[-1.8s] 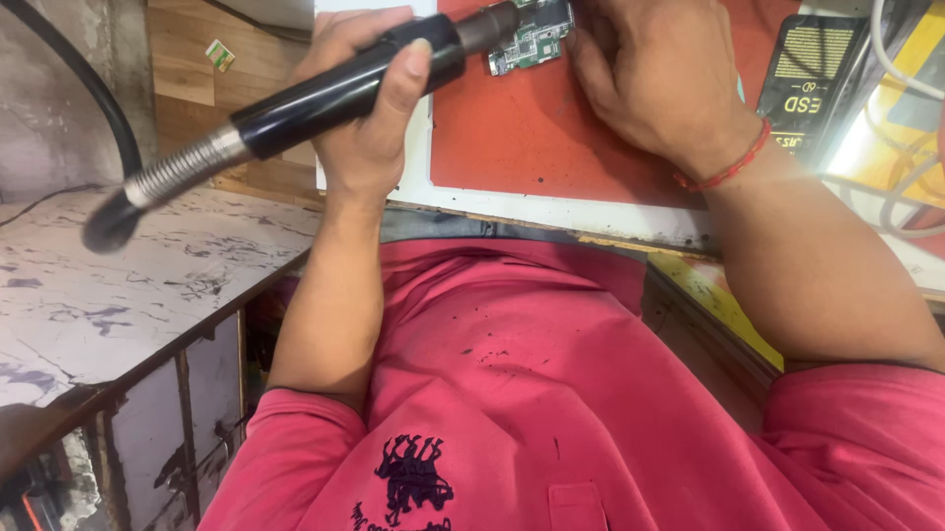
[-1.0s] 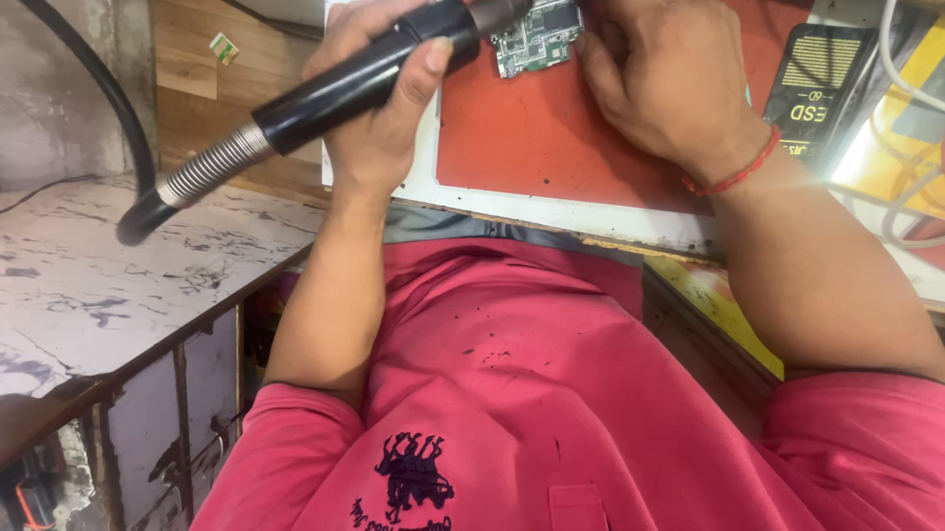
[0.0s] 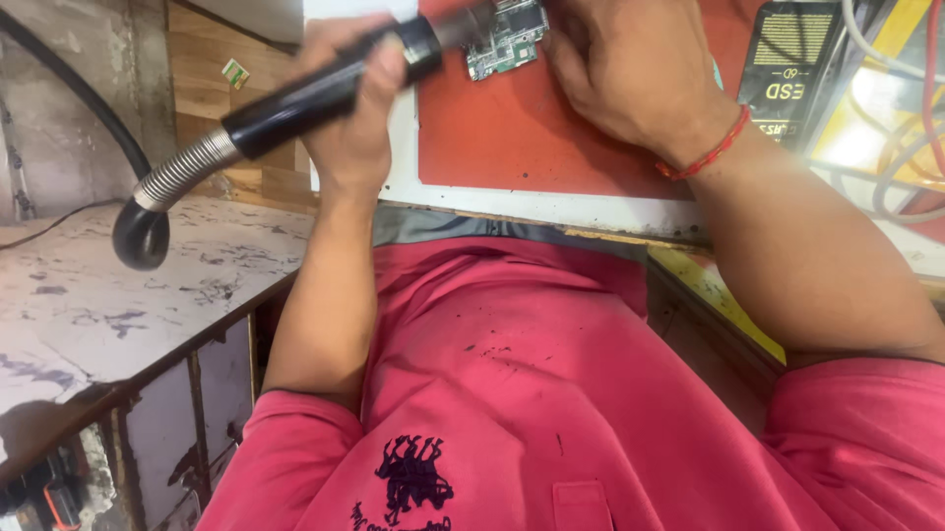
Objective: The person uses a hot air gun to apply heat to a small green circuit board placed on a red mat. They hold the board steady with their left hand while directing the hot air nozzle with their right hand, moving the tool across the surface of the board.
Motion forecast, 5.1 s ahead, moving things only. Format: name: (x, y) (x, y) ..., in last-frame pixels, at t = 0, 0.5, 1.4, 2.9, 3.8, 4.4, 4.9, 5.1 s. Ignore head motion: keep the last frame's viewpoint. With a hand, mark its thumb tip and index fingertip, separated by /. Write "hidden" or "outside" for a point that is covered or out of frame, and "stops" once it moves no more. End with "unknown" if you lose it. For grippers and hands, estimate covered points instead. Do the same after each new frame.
left hand: (397, 55)/(387, 25) (426, 86)/(410, 56) (404, 66)/(394, 40) (383, 64)/(376, 38) (393, 72)/(383, 48) (372, 57)/(370, 44) (407, 78)/(393, 51) (405, 72)/(381, 31)
right hand: (558, 41)/(557, 15) (559, 38)/(548, 6) (562, 36)/(552, 8) (562, 29)/outside stops

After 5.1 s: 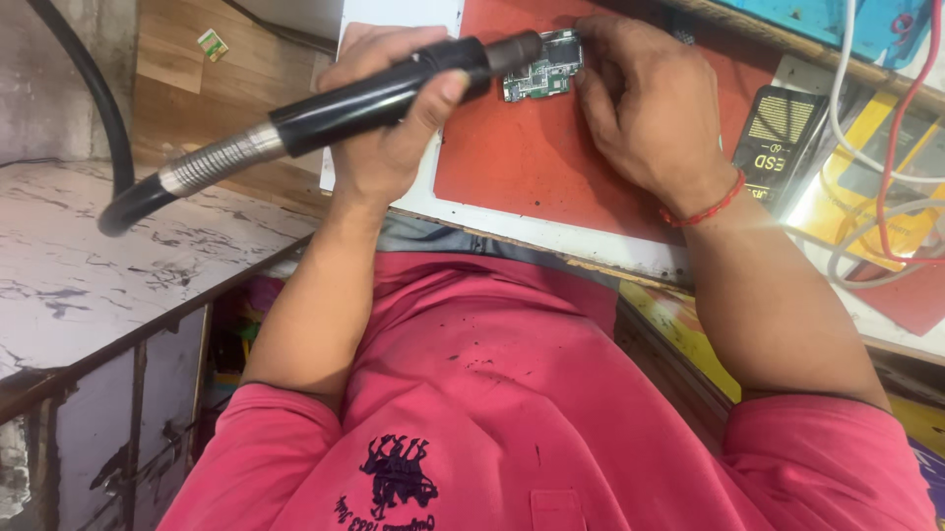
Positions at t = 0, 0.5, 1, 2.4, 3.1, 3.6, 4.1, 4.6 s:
left hand: (463, 84)/(439, 41) (437, 55)/(422, 28) (456, 81)/(441, 39) (443, 70)/(437, 46) (453, 82)/(443, 51) (489, 102)/(479, 69) (479, 104)/(464, 67) (467, 80)/(450, 50)
right hand: (591, 73)/(585, 38) (598, 75)/(589, 36) (592, 74)/(584, 37) (588, 96)/(583, 17) (573, 93)/(587, 34) (607, 74)/(602, 27) (604, 85)/(592, 44) (601, 77)/(591, 34)

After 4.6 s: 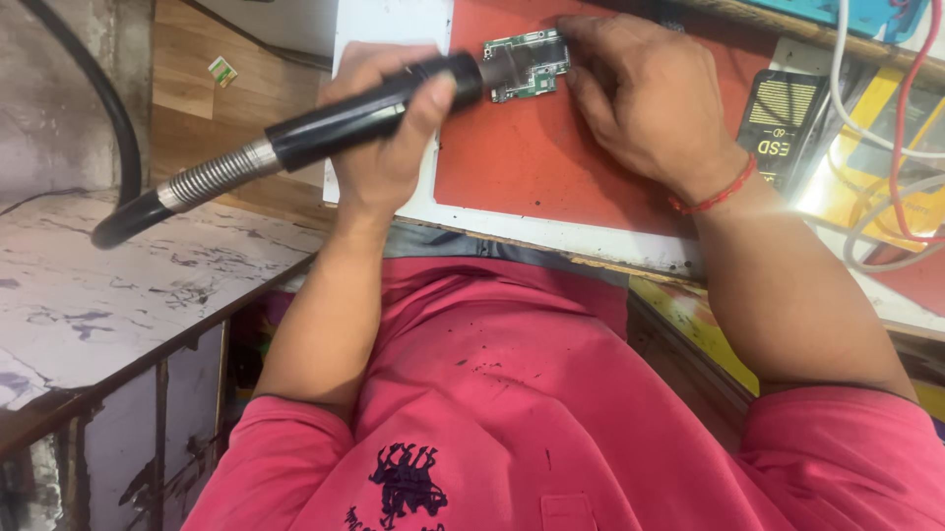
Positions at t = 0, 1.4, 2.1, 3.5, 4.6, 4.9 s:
left hand: (445, 87)/(430, 59) (417, 68)/(403, 44) (385, 65)/(392, 49) (420, 63)/(406, 44) (449, 91)/(436, 60) (412, 65)/(406, 46)
right hand: (583, 76)/(569, 35) (585, 71)/(563, 19) (582, 73)/(567, 33) (579, 72)/(570, 14) (576, 83)/(559, 24) (578, 69)/(565, 21)

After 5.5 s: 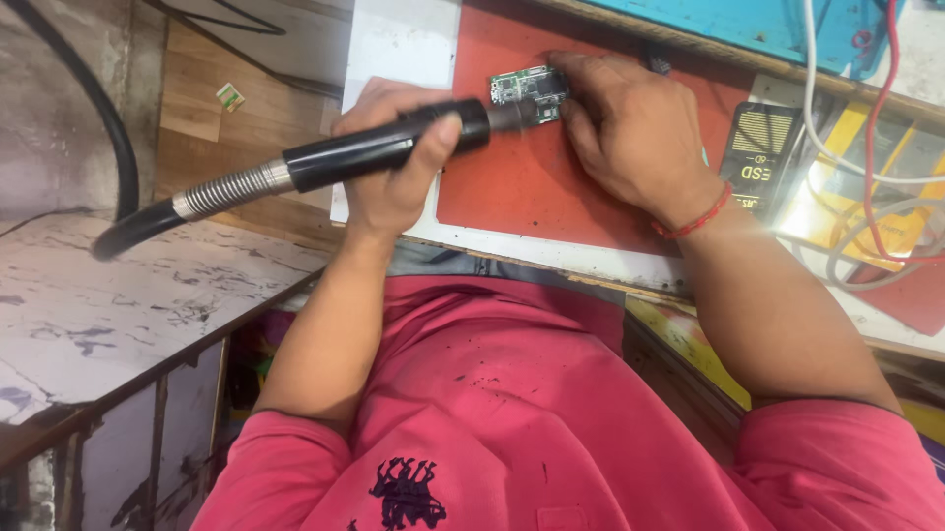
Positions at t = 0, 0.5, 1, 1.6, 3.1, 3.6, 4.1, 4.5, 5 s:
left hand: (457, 126)/(447, 103) (455, 119)/(443, 97) (448, 109)/(430, 85) (474, 134)/(462, 104) (457, 119)/(443, 93) (432, 104)/(418, 77) (432, 108)/(411, 84) (469, 151)/(457, 114) (435, 128)/(434, 102)

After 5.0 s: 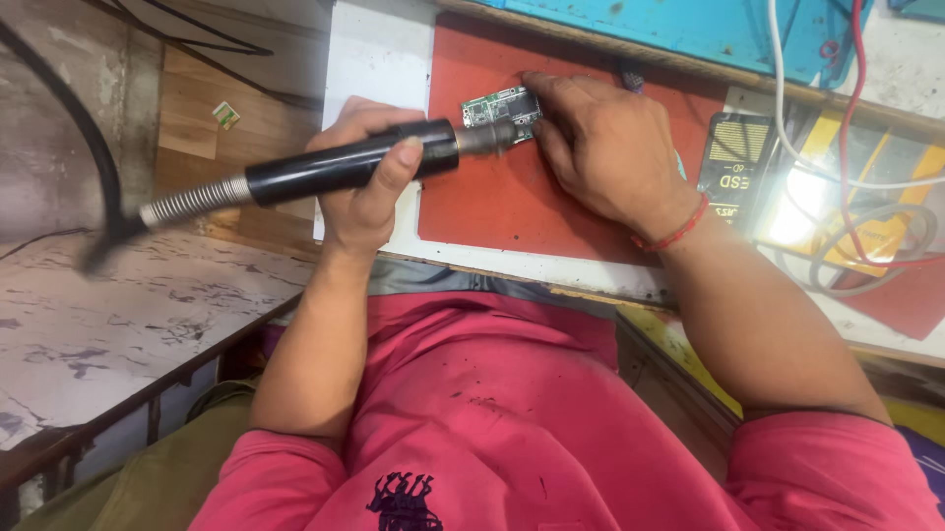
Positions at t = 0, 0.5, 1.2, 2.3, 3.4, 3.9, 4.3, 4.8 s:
left hand: (417, 148)/(418, 121) (429, 144)/(421, 121) (413, 131)/(401, 124) (441, 152)/(436, 130) (431, 142)/(423, 119) (398, 128)/(403, 105) (407, 130)/(407, 106) (416, 136)/(411, 108)

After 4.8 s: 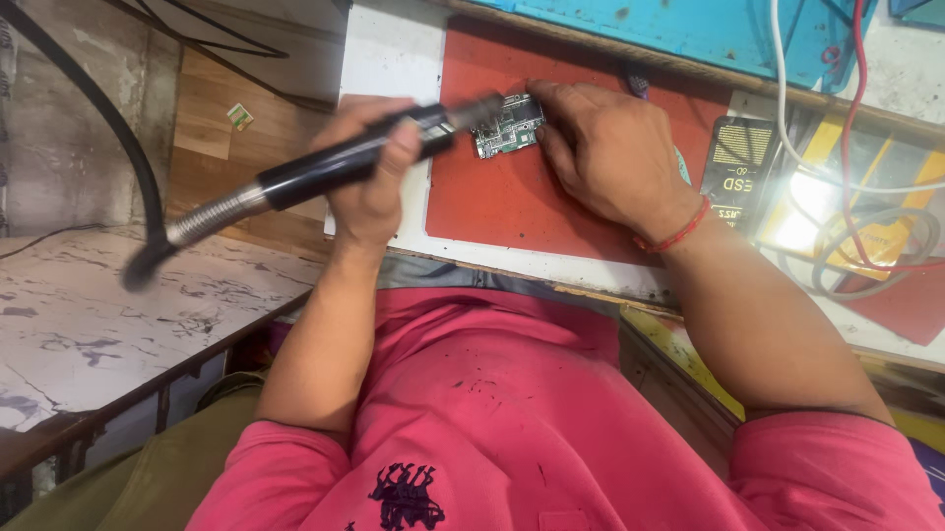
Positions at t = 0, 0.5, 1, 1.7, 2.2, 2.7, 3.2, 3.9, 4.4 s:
left hand: (415, 134)/(412, 108) (421, 136)/(417, 110) (402, 130)/(409, 113) (403, 123)/(404, 106) (408, 127)/(409, 109) (438, 141)/(430, 120) (418, 126)/(407, 106) stops

